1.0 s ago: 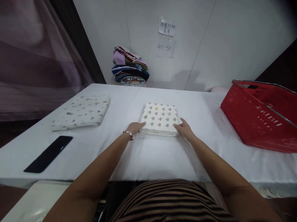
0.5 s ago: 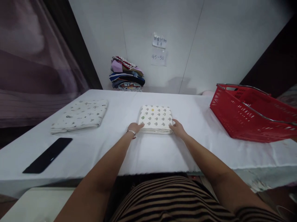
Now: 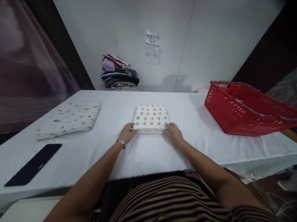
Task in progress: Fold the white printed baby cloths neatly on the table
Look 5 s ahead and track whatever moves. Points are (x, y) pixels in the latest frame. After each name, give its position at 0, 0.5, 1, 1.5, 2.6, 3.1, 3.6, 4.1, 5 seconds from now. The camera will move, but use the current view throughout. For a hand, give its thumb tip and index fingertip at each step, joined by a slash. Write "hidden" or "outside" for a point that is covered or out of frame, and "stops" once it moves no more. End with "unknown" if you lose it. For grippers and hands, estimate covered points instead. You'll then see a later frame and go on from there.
white baby cloth with grey and yellow print: (151, 118) (151, 119) (150, 118) (151, 120) (151, 122) (159, 124) (159, 122) stops
left hand: (137, 130)/(135, 125) (135, 131)/(133, 130) (144, 120)/(143, 115) (146, 116)/(142, 112) (141, 114)/(135, 110) (138, 121)/(134, 122) (146, 127)/(139, 124) (143, 129)/(141, 128) (150, 136)/(150, 140)
right hand: (166, 131)/(165, 126) (168, 131)/(165, 129) (153, 120)/(154, 112) (153, 115)/(156, 110) (152, 110)/(156, 107) (169, 117)/(175, 119) (152, 127)/(150, 119) (152, 135)/(150, 130) (157, 134)/(152, 132)

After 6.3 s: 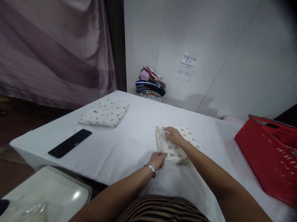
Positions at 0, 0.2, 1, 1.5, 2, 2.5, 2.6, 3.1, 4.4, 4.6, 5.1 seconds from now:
white baby cloth with grey and yellow print: (177, 142) (176, 143) (174, 142) (174, 143) (175, 143) (174, 143) (175, 143) (176, 143) (171, 143) (171, 142) (173, 143)
left hand: (168, 153)/(164, 160) (167, 153)/(163, 160) (167, 154)/(164, 159) (164, 144)/(161, 146) (165, 144)/(163, 151) (162, 138)/(155, 137) (163, 137)/(156, 135) (161, 135)/(153, 128) (164, 140)/(160, 132) stops
right hand: (167, 134)/(163, 131) (157, 125)/(157, 126) (153, 125)/(158, 129) (154, 124)/(159, 129) (153, 125)/(156, 128) (167, 118)/(168, 122) (178, 121)/(179, 123) (189, 139)/(190, 141) (163, 134)/(165, 128) (169, 142)/(171, 134) (183, 146)/(185, 139)

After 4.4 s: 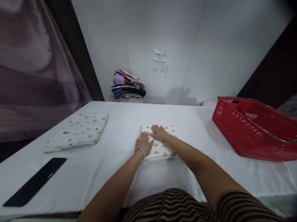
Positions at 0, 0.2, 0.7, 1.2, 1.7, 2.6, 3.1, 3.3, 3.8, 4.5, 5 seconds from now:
white baby cloth with grey and yellow print: (160, 141) (160, 140) (162, 141) (162, 142) (168, 143) (170, 141) (170, 141) (169, 142) (171, 141) (168, 141) (167, 140)
left hand: (152, 140)/(148, 133) (153, 140)/(148, 133) (152, 140)/(148, 133) (146, 138)/(141, 139) (149, 139)/(143, 136) (145, 134)/(148, 130) (145, 133)/(148, 131) (145, 134)/(148, 131) (155, 135)/(158, 129) (165, 144)/(165, 135) (168, 151)/(167, 142)
right hand: (150, 134)/(151, 128) (157, 141)/(158, 133) (171, 141)/(172, 133) (175, 136)/(180, 131) (168, 138)/(167, 131) (159, 167)/(156, 152) (161, 167)/(156, 157) (161, 168)/(156, 158) (160, 168)/(155, 158) (190, 154)/(188, 145) (193, 146)/(189, 139)

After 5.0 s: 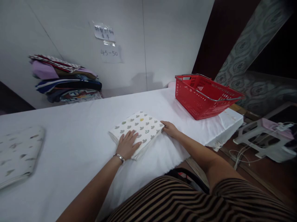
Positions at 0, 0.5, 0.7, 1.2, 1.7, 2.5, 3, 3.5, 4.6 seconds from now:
white baby cloth with grey and yellow print: (137, 131) (139, 131) (141, 132) (140, 134) (142, 127) (140, 127) (137, 129) stops
left hand: (140, 142)/(138, 134) (138, 141)/(137, 133) (123, 132)/(120, 127) (118, 130)/(116, 133) (128, 137)/(125, 142) (128, 138)/(123, 138) (129, 138)/(124, 138) (129, 139)/(125, 138) (124, 138)/(120, 137)
right hand: (163, 128)/(158, 123) (165, 128)/(160, 123) (163, 124)/(161, 121) (154, 123)/(154, 122) (143, 112)/(140, 109) (128, 125)/(128, 121) unknown

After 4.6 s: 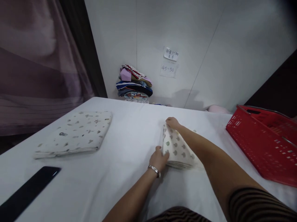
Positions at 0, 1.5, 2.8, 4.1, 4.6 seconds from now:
white baby cloth with grey and yellow print: (181, 146) (160, 144) (162, 142) stops
left hand: (167, 153)/(161, 148) (140, 136)/(133, 132) (171, 158)/(168, 154) (172, 156)/(169, 154) (170, 154)/(167, 153)
right hand: (168, 123)/(167, 122) (194, 150)/(190, 143) (188, 145)/(183, 141) stops

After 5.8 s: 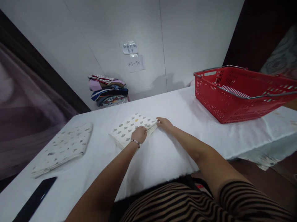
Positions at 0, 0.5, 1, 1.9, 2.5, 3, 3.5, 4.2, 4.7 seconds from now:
white baby cloth with grey and yellow print: (133, 129) (132, 130) (132, 130) (132, 130) (134, 131) (139, 130) (142, 128) (140, 130) (140, 130)
left hand: (146, 132)/(147, 133) (146, 136)/(145, 128) (142, 137)/(143, 132) (139, 141)/(142, 133) (125, 137)/(121, 134) (122, 130)/(117, 126) (136, 129)/(134, 126) (157, 131)/(160, 129) (160, 131)/(162, 130)
right hand: (158, 124)/(155, 119) (156, 123)/(153, 122) (155, 126)/(150, 124) (155, 127)/(150, 124) (152, 122)/(152, 120) (153, 124)/(155, 123) (164, 125)/(163, 122) (166, 130)/(163, 128) (165, 129)/(162, 128)

